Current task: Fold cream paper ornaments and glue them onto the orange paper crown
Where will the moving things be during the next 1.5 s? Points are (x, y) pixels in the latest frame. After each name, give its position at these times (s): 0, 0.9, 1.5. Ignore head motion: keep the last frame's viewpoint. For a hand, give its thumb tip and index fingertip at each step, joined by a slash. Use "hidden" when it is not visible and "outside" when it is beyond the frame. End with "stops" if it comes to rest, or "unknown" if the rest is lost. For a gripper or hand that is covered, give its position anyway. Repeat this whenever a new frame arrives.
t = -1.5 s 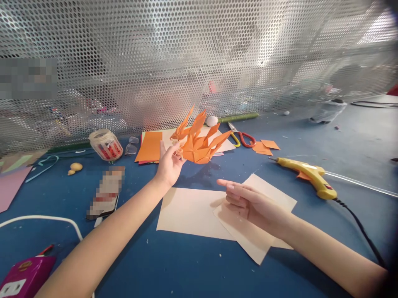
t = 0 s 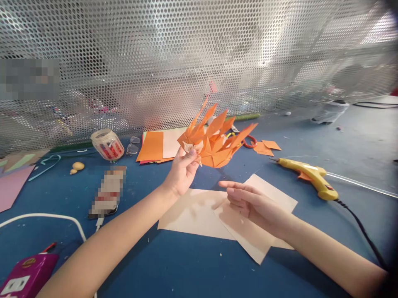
orange paper crown: (213, 147) (194, 153) (191, 158)
cream paper sheet: (256, 219) (238, 222) (221, 250)
left hand: (196, 145)/(191, 136) (198, 181)/(192, 164) (191, 271)/(199, 261)
right hand: (224, 188)/(216, 188) (242, 240)/(223, 216) (251, 226)/(223, 221)

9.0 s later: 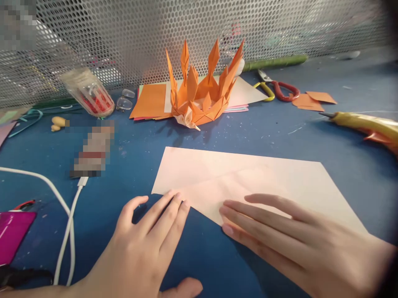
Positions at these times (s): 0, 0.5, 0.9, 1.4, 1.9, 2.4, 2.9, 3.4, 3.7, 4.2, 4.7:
cream paper sheet: (233, 200) (240, 201) (235, 215) (228, 241) (224, 241) (213, 195) (203, 192) stops
left hand: (195, 264)/(188, 210) (199, 266)/(212, 220) unknown
right hand: (260, 255)/(224, 232) (248, 258)/(219, 213) (248, 193)/(230, 204) (229, 233)/(210, 198) outside/(208, 226) (230, 202)/(216, 184) (228, 190)/(213, 203) (230, 200)/(208, 209) (226, 194)/(210, 206) (233, 217)/(210, 214) (226, 223)/(204, 219)

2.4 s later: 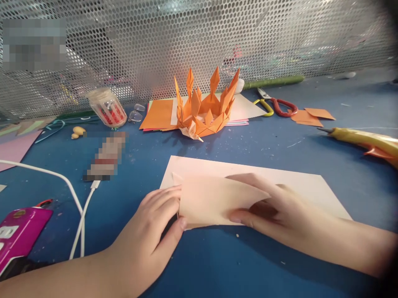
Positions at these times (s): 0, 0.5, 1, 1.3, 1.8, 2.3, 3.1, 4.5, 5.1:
cream paper sheet: (215, 201) (206, 198) (206, 198) (205, 199) (204, 200) (205, 199) (204, 198) (206, 200) (206, 201)
left hand: (178, 214)/(186, 220) (179, 210)/(199, 215) (178, 212)/(197, 209) (170, 214)/(203, 210) (178, 210)/(203, 207) (178, 208)/(204, 205) (190, 220)/(206, 226) (188, 225)/(202, 230) (191, 215)/(182, 171)
right hand: (231, 209)/(217, 191) (228, 197)/(215, 209) (231, 207)/(210, 215) (228, 201)/(212, 212) (233, 222)/(212, 220) (227, 227)/(206, 224) (228, 226)/(205, 225) (231, 215)/(202, 205) (231, 221)/(201, 211)

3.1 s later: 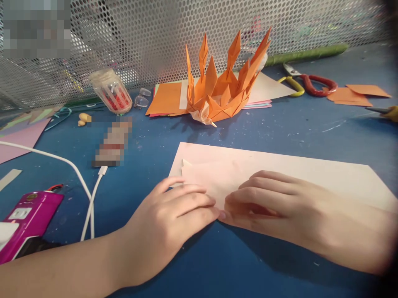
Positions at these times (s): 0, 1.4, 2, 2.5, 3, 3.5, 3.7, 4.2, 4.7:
left hand: (203, 211)/(220, 217) (202, 215)/(217, 222) (203, 205)/(193, 157) (196, 199)/(195, 161) (193, 196)/(206, 178) (192, 194)/(210, 178) (199, 199)/(209, 176) (201, 200)/(195, 161) (198, 199)/(192, 157)
right hand: (247, 219)/(218, 216) (250, 206)/(216, 194) (249, 213)/(214, 201) (252, 216)/(217, 203) (241, 205)/(215, 201) (252, 220)/(211, 217) (250, 216)/(210, 213) (255, 217)/(213, 213) (256, 215)/(213, 212)

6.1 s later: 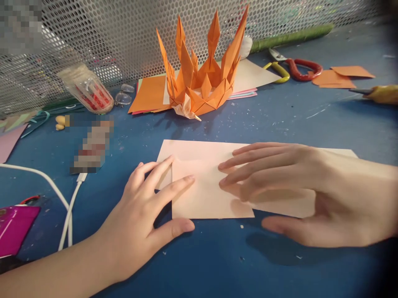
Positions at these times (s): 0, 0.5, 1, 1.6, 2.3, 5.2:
cream paper sheet: (210, 189) (207, 184) (226, 231) (246, 267) (248, 240) hidden
left hand: (187, 209)/(191, 181) (175, 200)/(185, 210) (194, 218)/(191, 226) (213, 226)/(228, 260) (225, 203)/(229, 204) unknown
right hand: (251, 214)/(241, 210) (239, 198)/(237, 212) (235, 219)/(237, 229) (246, 235)/(243, 246) (261, 205)/(277, 226) unknown

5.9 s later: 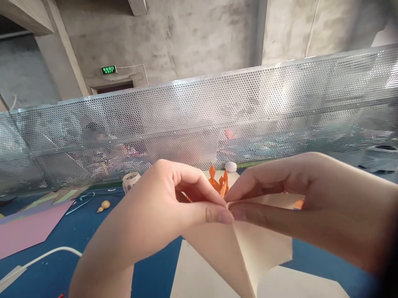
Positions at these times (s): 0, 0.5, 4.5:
left hand: (237, 221)/(227, 219) (244, 231)/(232, 213) (237, 178)/(203, 163)
right hand: (219, 207)/(224, 219) (227, 207)/(236, 229) unknown

